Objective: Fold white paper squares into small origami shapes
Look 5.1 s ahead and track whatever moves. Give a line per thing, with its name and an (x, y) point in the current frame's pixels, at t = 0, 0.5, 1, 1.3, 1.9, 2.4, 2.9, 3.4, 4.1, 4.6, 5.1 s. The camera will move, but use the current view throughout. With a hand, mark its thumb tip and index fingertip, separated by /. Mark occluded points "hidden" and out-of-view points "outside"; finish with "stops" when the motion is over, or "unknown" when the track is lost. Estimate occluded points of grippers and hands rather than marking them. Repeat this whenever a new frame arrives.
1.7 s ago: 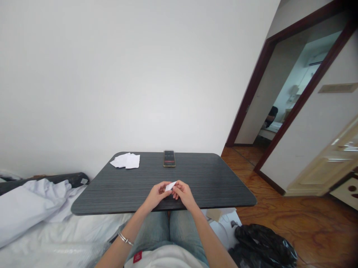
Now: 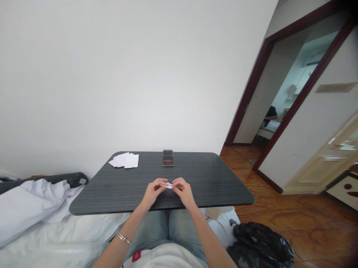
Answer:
left hand: (167, 186)/(169, 187) (168, 187)/(165, 180) (168, 189)/(165, 176) (168, 189)/(166, 180) (170, 192)/(169, 182) (172, 193)/(171, 190) (172, 190)/(170, 194) (169, 187)/(168, 191) (167, 185)/(166, 189) (170, 189)/(164, 192) (169, 188)/(167, 186)

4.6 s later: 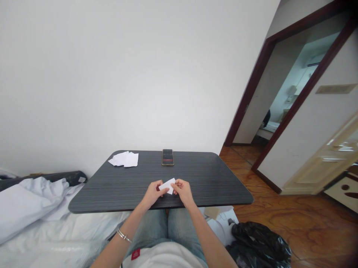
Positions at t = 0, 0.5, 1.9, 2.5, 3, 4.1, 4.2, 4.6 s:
folded white origami paper: (168, 185) (166, 182) (168, 193) (170, 191) (169, 188) (166, 193) stops

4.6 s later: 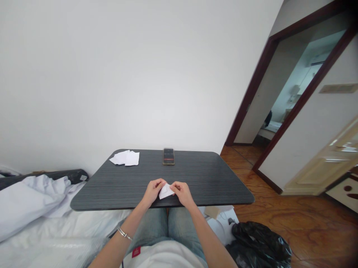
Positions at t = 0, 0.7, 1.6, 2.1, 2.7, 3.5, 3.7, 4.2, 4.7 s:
folded white origami paper: (166, 191) (169, 187) stops
left hand: (166, 182)/(167, 187) (169, 186)/(169, 186) (166, 183)/(169, 181) (169, 188)/(170, 179) (167, 184)/(170, 182) (167, 184)/(163, 187) (166, 182)/(163, 186) (165, 182)/(162, 184) (165, 181)/(162, 183)
right hand: (171, 187)/(170, 191) (173, 184)/(173, 188) (173, 185)/(171, 184) (171, 188)/(170, 181) (172, 186)/(170, 182) (174, 182)/(175, 186) (174, 182)/(176, 186) stops

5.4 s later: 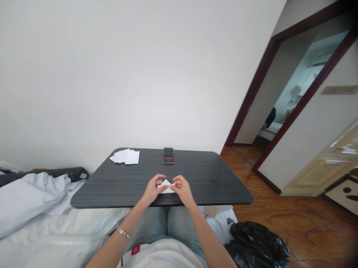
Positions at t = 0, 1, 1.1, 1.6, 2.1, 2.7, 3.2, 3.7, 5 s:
left hand: (168, 185)/(166, 178) (167, 184)/(166, 177) (167, 183)/(166, 177) (167, 183)/(166, 178) (167, 184)/(167, 178) (162, 179)/(164, 175) (167, 184)/(167, 185) (166, 182)/(166, 184) (168, 185)/(169, 183)
right hand: (170, 186)/(173, 182) (172, 185)/(174, 180) (172, 185)/(174, 180) (173, 184)/(176, 179) (173, 185)/(175, 179) (176, 182)/(177, 178) (172, 184)/(173, 180) stops

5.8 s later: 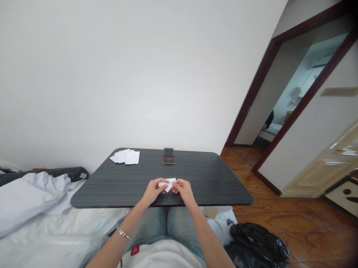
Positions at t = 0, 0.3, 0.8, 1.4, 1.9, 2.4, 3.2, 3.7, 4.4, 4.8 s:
left hand: (168, 186)/(170, 183) (162, 178)/(168, 179) (168, 188)/(170, 184) (167, 186)/(170, 186) (167, 183)/(167, 182) (166, 182)/(165, 184) (164, 180)/(162, 186) (166, 182)/(164, 184) (166, 183)/(168, 181) (165, 183)/(168, 182)

